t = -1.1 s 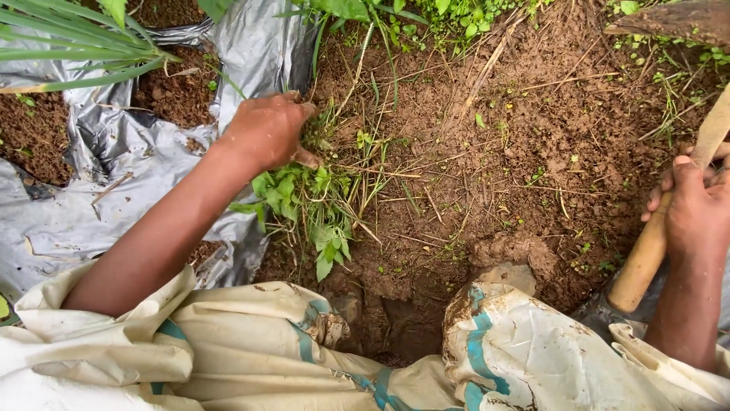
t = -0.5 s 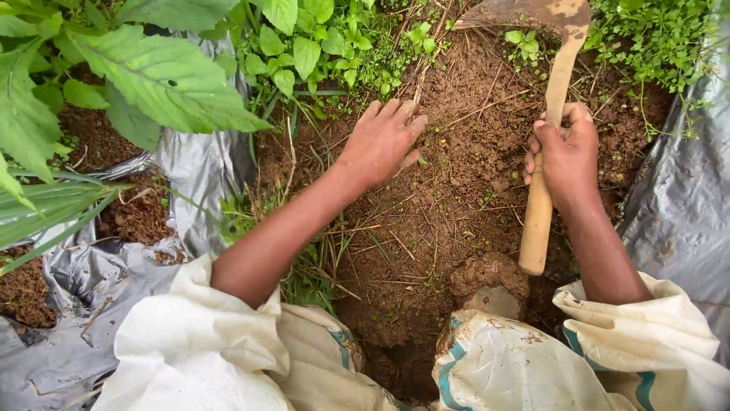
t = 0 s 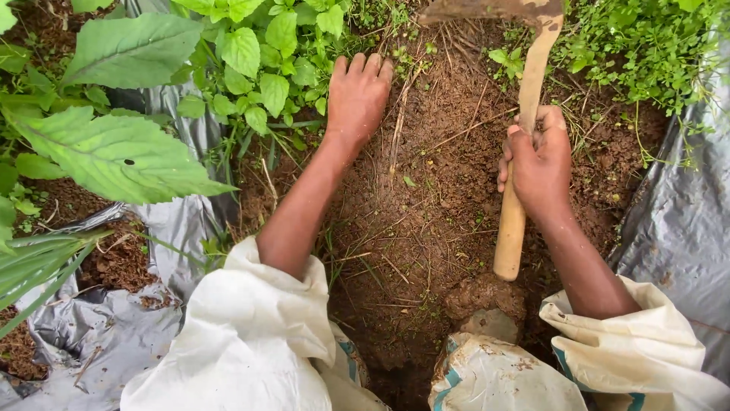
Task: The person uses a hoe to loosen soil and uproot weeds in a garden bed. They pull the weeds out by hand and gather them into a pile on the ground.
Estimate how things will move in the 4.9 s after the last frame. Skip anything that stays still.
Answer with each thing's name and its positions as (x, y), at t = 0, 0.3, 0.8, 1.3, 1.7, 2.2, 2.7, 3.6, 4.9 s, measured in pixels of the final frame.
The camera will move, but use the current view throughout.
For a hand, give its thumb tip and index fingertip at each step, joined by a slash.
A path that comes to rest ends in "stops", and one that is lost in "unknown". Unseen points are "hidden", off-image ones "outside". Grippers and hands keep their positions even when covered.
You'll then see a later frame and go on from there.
hoe with wooden handle and curved blade: (528, 105) (503, 121) (521, 120) (509, 143) (487, 103) (484, 104) (468, 123) (468, 126) (492, 131)
small clump of green weeds: (371, 46) (371, 46) (371, 46) (371, 46) (371, 46) (364, 51) (368, 54) (372, 76) (368, 96)
left hand: (369, 90)/(386, 60) (366, 86)/(381, 59) (368, 91)/(380, 65) (365, 95)/(383, 75) (351, 75)/(364, 35) (338, 86)/(357, 54) (343, 85)/(363, 64) (355, 92)/(368, 75) (365, 114)/(362, 90)
right hand: (515, 127)/(519, 126) (494, 149)/(495, 149) (507, 141)/(512, 143) (495, 169)/(499, 167) (478, 126)/(481, 124) (469, 124)/(473, 123) (461, 147)/(466, 147) (463, 149)/(463, 149) (483, 155)/(484, 154)

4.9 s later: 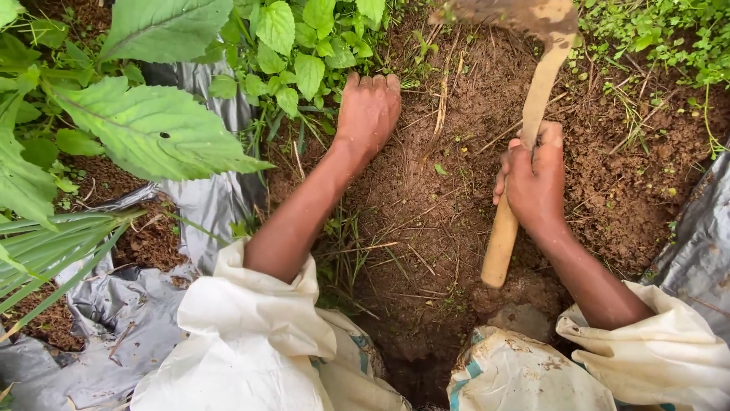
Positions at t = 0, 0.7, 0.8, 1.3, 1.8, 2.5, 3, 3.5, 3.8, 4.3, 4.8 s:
hoe with wooden handle and curved blade: (533, 116) (491, 158) (512, 138) (465, 197) (450, 203) (454, 234) (497, 183) (544, 146) (540, 144) (500, 144) (515, 145)
small clump of green weeds: (397, 78) (387, 98) (383, 101) (372, 160) (351, 181) (358, 232) (353, 251) (346, 242) stops
left hand: (392, 97)/(390, 73) (379, 125)/(372, 116) (373, 130)/(367, 123) (365, 176)/(354, 171) (330, 203)/(343, 199) (359, 252)/(359, 226) (365, 244)/(340, 245) (400, 117)/(367, 125) (396, 121)/(375, 126) (367, 108)/(377, 110) (374, 107)/(376, 97)
right hand: (521, 143)/(522, 142) (492, 184)/(486, 172) (504, 169)/(501, 156) (477, 224)/(475, 206) (466, 229)/(456, 214) (469, 259)/(467, 236) (505, 212)/(499, 188) (537, 170)/(537, 159) (531, 166)/(535, 157) (494, 164)/(496, 162) (506, 164)/(507, 153)

